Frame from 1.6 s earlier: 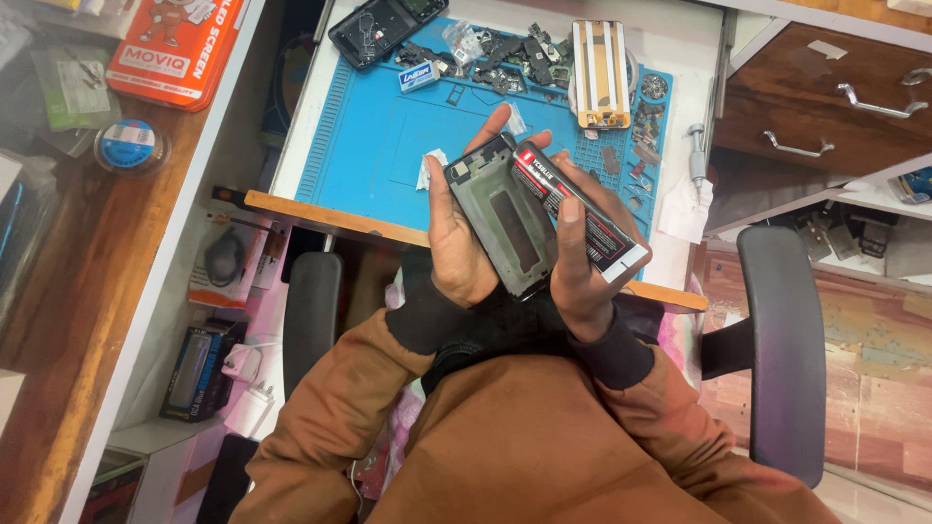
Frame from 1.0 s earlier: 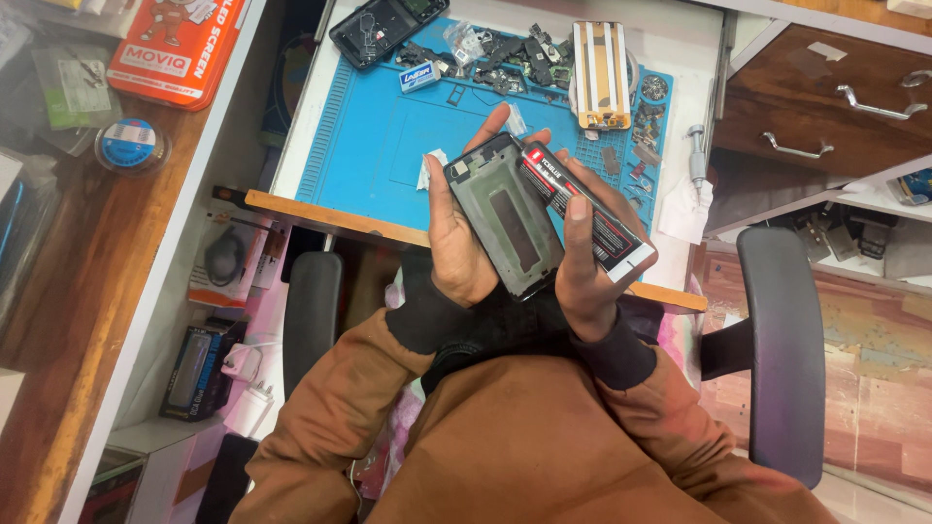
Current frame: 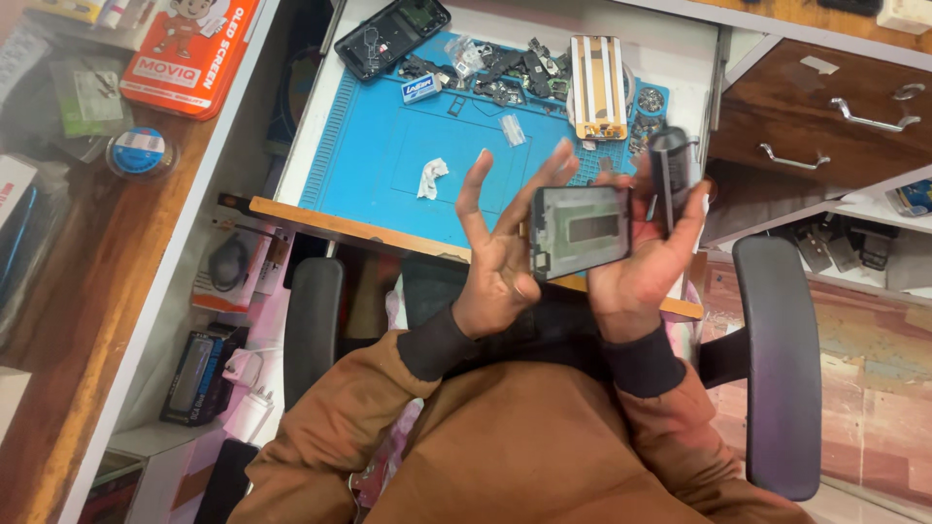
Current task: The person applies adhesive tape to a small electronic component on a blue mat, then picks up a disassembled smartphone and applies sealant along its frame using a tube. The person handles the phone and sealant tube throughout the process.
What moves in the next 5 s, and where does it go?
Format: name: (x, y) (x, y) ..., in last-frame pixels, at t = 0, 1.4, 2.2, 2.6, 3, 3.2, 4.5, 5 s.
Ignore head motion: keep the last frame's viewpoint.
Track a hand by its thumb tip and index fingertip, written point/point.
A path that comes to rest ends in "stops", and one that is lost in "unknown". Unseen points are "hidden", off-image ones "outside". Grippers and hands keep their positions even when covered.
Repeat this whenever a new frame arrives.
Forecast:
disassembled smartphone frame: (581, 230) (534, 251) (506, 227) stops
black and red sealant tube: (670, 180) (640, 164) (664, 171) (551, 270) (528, 277) stops
left hand: (524, 288)/(483, 157) (506, 186)/(576, 181) (488, 175)/(538, 139) (479, 180)/(541, 154) (485, 179)/(548, 158) (488, 179)/(549, 156) (482, 171)/(550, 156) (481, 171)/(550, 152)
right hand: (710, 190)/(663, 156) (684, 172)/(637, 147) (677, 170)/(647, 138) (535, 279)/(526, 231) (508, 285)/(503, 240) stops

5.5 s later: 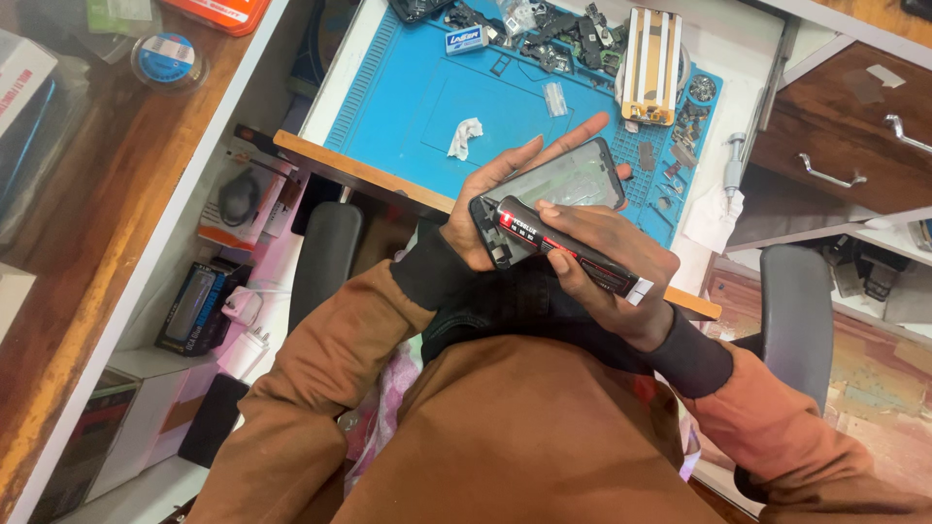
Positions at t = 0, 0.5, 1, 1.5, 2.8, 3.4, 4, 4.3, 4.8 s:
black and red sealant tube: (571, 249) (572, 248) (572, 248) (572, 248) (580, 239) stops
left hand: (534, 134)/(605, 123) (533, 132)/(601, 121) (535, 133)/(604, 118) (533, 132)/(602, 119) (523, 128)/(595, 111) (520, 123)/(595, 108) stops
right hand: (550, 251)/(555, 212) (554, 249)/(557, 209) (551, 253)/(555, 211) (551, 250)/(556, 211) (562, 237)/(567, 202) (565, 233)/(572, 198) stops

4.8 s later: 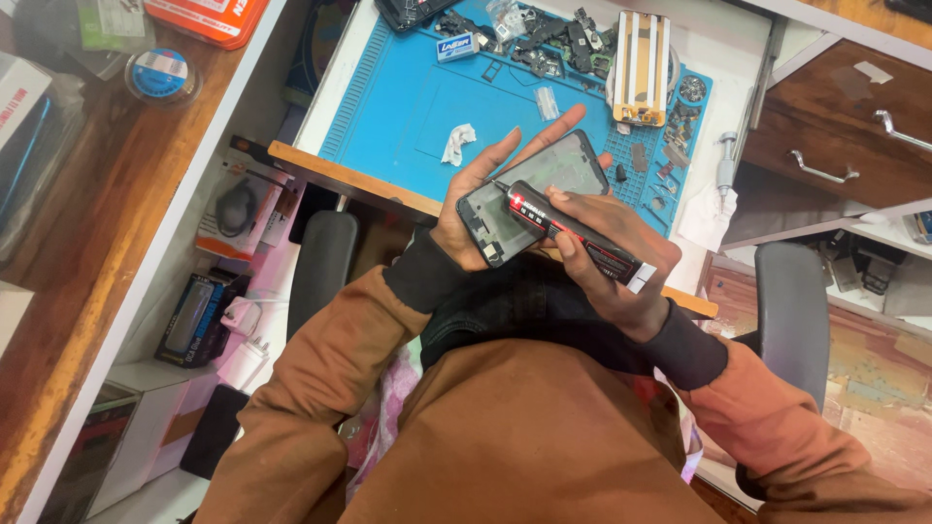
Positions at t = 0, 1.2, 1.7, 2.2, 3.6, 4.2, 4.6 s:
black and red sealant tube: (577, 234) (584, 229) (583, 228) (583, 228) (595, 224) (600, 219) (603, 219)
right hand: (561, 232)/(566, 197) (565, 227)/(569, 192) (566, 227)/(570, 189) (567, 225)/(571, 191) (580, 220)/(586, 186) (587, 217)/(586, 182) (590, 215)/(589, 179)

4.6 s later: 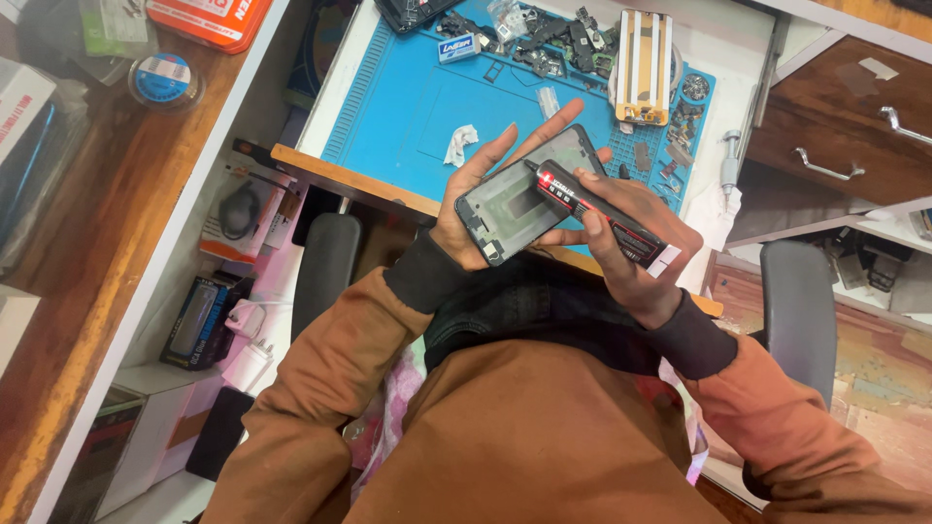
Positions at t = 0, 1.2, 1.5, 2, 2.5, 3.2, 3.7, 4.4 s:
right hand: (591, 213)/(590, 177) (594, 210)/(600, 175) (593, 216)/(595, 180) (599, 209)/(604, 173) stops

